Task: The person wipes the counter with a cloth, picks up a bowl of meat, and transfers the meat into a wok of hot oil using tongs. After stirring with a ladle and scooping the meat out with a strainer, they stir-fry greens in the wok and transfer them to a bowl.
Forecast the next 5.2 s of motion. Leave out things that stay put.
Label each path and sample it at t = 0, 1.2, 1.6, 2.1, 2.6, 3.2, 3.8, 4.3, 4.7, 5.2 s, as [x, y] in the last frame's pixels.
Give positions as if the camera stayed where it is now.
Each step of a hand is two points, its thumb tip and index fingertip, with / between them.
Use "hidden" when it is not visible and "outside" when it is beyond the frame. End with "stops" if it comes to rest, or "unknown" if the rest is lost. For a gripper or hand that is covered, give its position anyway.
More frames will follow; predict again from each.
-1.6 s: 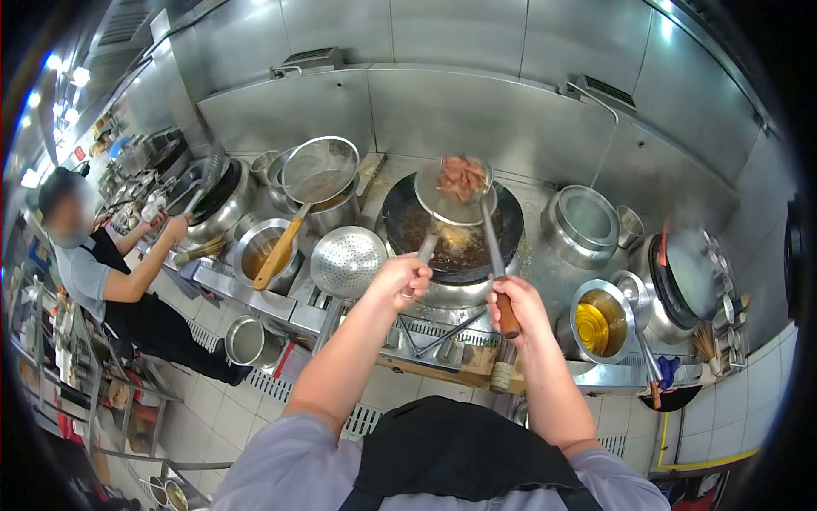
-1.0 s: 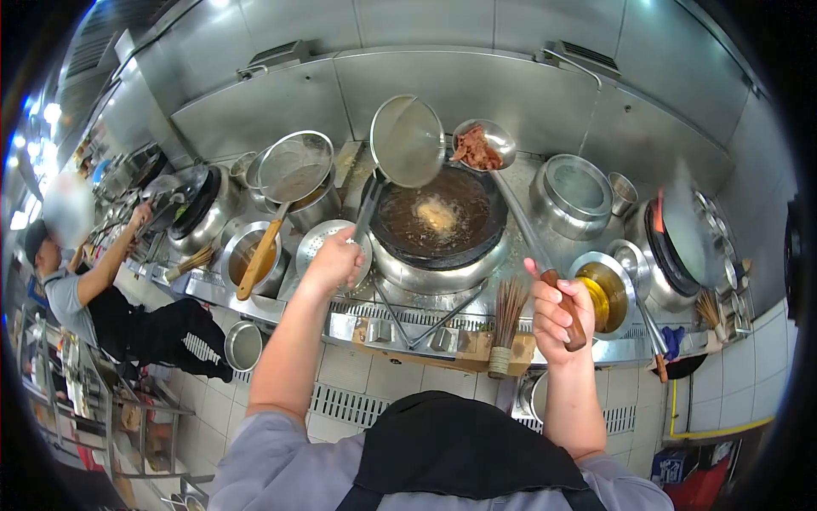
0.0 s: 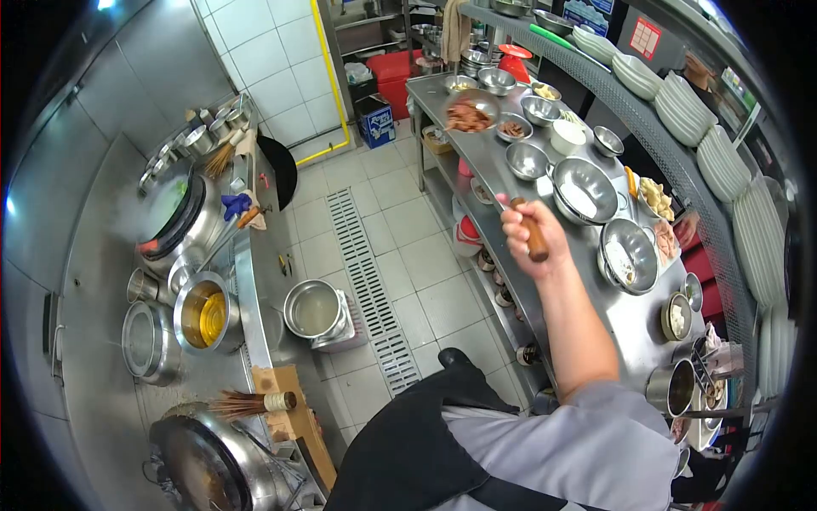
wire mesh strainer with metal handle: [194, 475] [204, 490] [199, 494] [198, 487] [150, 473] [158, 475] [171, 460] [175, 479] [175, 486] [197, 488]
steel ladle with wooden grip: [488, 181] [496, 145] [242, 358] [231, 376] stops
left hand: outside [269, 491]/[259, 498] outside outside [245, 487]/[246, 483] [346, 506]/[346, 502] [362, 502]/[364, 499] outside/[371, 509] outside outside/[363, 510]
right hand: [522, 205]/[506, 199] [538, 194]/[518, 186] [314, 358]/[298, 360] [271, 378]/[255, 365] [211, 482]/[196, 469] [178, 446]/[179, 444] [191, 453]/[193, 454] [182, 441]/[184, 437] [185, 457]/[186, 454] [231, 469]/[216, 467]

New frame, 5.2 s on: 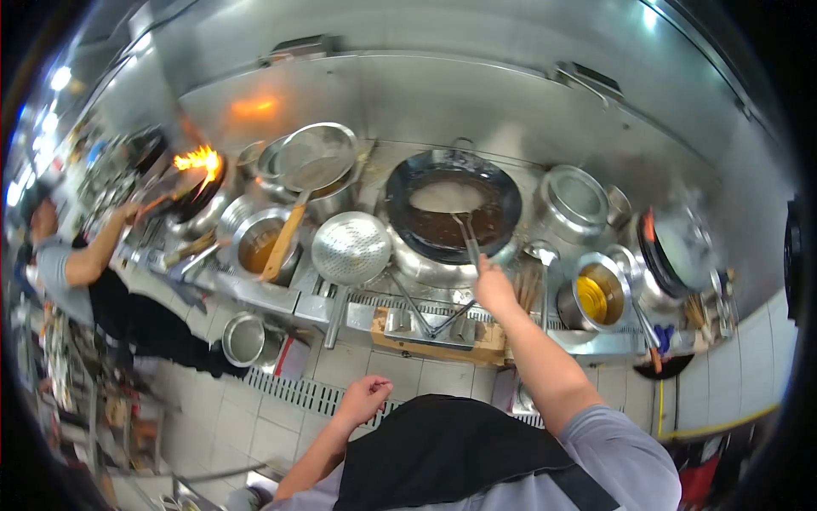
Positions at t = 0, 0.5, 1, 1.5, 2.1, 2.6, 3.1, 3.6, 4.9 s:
steel ladle with orange wooden grip: [641, 313] [641, 313] [641, 313] [641, 313] [641, 304] [672, 309] [720, 269] [706, 274] [710, 271]
left hand: [391, 386]/[389, 384] [509, 386]/[511, 386] [589, 457]/[590, 447] [646, 401]/[635, 403] [653, 332]/[639, 331] [677, 337]/[674, 340] [715, 344]/[708, 342] [703, 343]/[698, 341] [683, 364]/[677, 367]
right hand: [483, 279]/[485, 259] [533, 457]/[537, 449] outside [627, 483]/[629, 477] [672, 434]/[669, 432] [705, 359]/[699, 355] [714, 304]/[713, 301] [712, 296]/[710, 286] [717, 282]/[713, 284]

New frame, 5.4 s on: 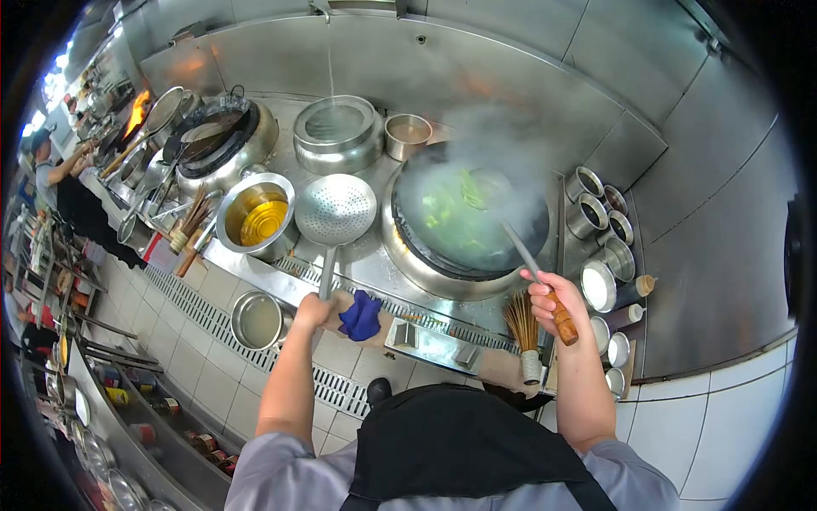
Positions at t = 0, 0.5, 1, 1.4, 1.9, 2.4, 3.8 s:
steel ladle with orange wooden grip: [518, 247] [521, 231] [495, 223] [518, 225] [486, 259] [489, 262] [539, 237]
perforated steel skimmer: [334, 216] [353, 198] [420, 177] [388, 155] [364, 162] [366, 175] [379, 167]
left hand: [328, 299]/[320, 301] [345, 285]/[347, 283] [396, 269]/[389, 268] [363, 253]/[364, 249] [330, 266]/[332, 260] [328, 273]/[327, 271] [340, 275]/[343, 269]
right hand: [541, 273]/[526, 273] [548, 267]/[529, 266] [496, 267]/[495, 266] [517, 249]/[518, 249] [506, 285]/[494, 284] [513, 288]/[500, 287] [536, 263]/[536, 267]

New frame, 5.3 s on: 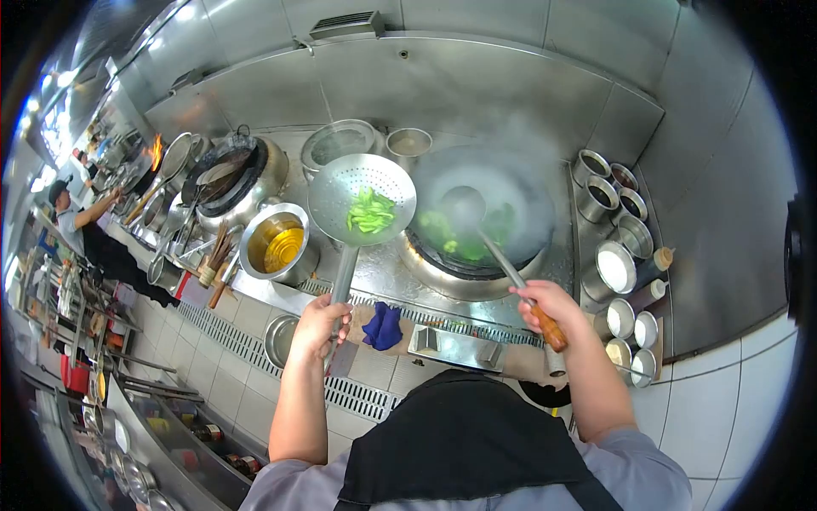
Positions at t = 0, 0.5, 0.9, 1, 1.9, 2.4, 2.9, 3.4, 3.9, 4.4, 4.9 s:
steel ladle with orange wooden grip: [500, 259] [512, 255] [515, 229] [509, 220] [505, 222] [509, 225] [535, 217] [549, 230] [545, 225] [525, 220] [497, 223]
perforated steel skimmer: [361, 206] [357, 206] [385, 197] [400, 192] [369, 184] [367, 191] [422, 188] [403, 186] [415, 189] [393, 184] [363, 189]
left hand: [348, 305]/[345, 306] [348, 308]/[346, 308] [371, 295]/[368, 297] [382, 290]/[380, 291] [356, 288]/[356, 286] [359, 292]/[356, 292] [404, 279]/[403, 277] [386, 278]/[383, 279] [396, 279]/[393, 278] [375, 279]/[376, 276] [350, 284]/[350, 284]
right hand: [520, 288]/[511, 289] [532, 274]/[517, 276] [536, 269]/[525, 265] [531, 265]/[524, 260] [519, 236]/[513, 239] [537, 244]/[522, 247] [561, 258]/[547, 253] [570, 270]/[561, 266] [569, 274]/[561, 268] [526, 240]/[527, 243] [511, 252]/[509, 250]

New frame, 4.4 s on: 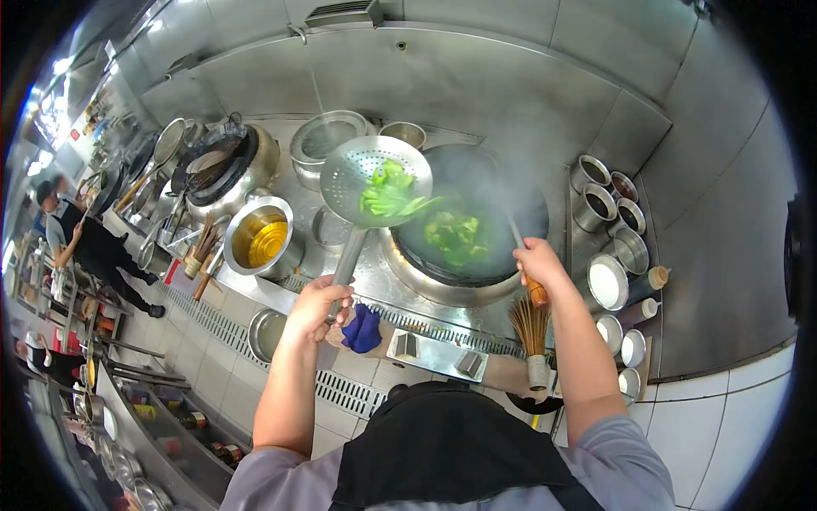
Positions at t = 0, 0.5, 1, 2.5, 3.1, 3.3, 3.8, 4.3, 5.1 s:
steel ladle with orange wooden grip: [514, 230] [485, 232] [467, 231] [491, 248] [472, 232] [465, 232] [426, 212] [516, 240] [530, 221]
perforated steel skimmer: [374, 188] [343, 192] hidden [362, 162] [347, 179] [330, 195] [322, 215] [318, 218] [323, 202]
left hand: [350, 288]/[352, 284] [325, 291]/[325, 291] unknown
right hand: [514, 252]/[515, 255] [497, 264]/[495, 261] [482, 240]/[471, 246] [512, 264]/[500, 267] [490, 251]/[485, 255] [486, 246]/[478, 252] [453, 233]/[442, 236] [557, 320]/[554, 285] [533, 270]/[541, 251]

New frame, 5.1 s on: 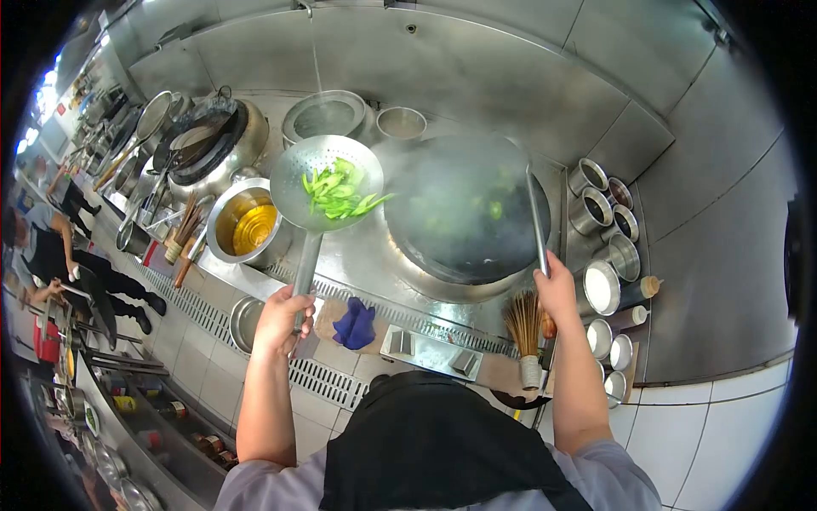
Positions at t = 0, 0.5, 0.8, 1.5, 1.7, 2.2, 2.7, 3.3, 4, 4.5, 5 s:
steel ladle with orange wooden grip: [536, 224] [550, 220] [513, 244] [524, 252] [497, 228] [569, 256] [554, 307] [559, 237] [505, 230] [538, 242] [592, 227]
perforated steel skimmer: [325, 189] [326, 194] [328, 194] [326, 191] [327, 193] [317, 204] [326, 193] [324, 201] [394, 196] [460, 175] [465, 189]
left hand: [309, 297]/[313, 289] [311, 301]/[312, 296] [312, 300]/[313, 295] [313, 314]/[315, 306] [310, 315]/[315, 301] [305, 323]/[309, 310] [305, 313]/[310, 299] [306, 320]/[310, 307] [368, 301]/[374, 292] [412, 307]/[412, 298] [426, 304]/[427, 295]
right hand: [537, 274]/[544, 254] [548, 262]/[554, 243] [518, 285]/[514, 277] [547, 322]/[550, 289] [535, 293]/[534, 258] [611, 328]/[605, 294] [595, 367]/[593, 335] [554, 310]/[564, 284] [496, 308]/[508, 277] [532, 320]/[546, 289] [568, 331]/[585, 294]

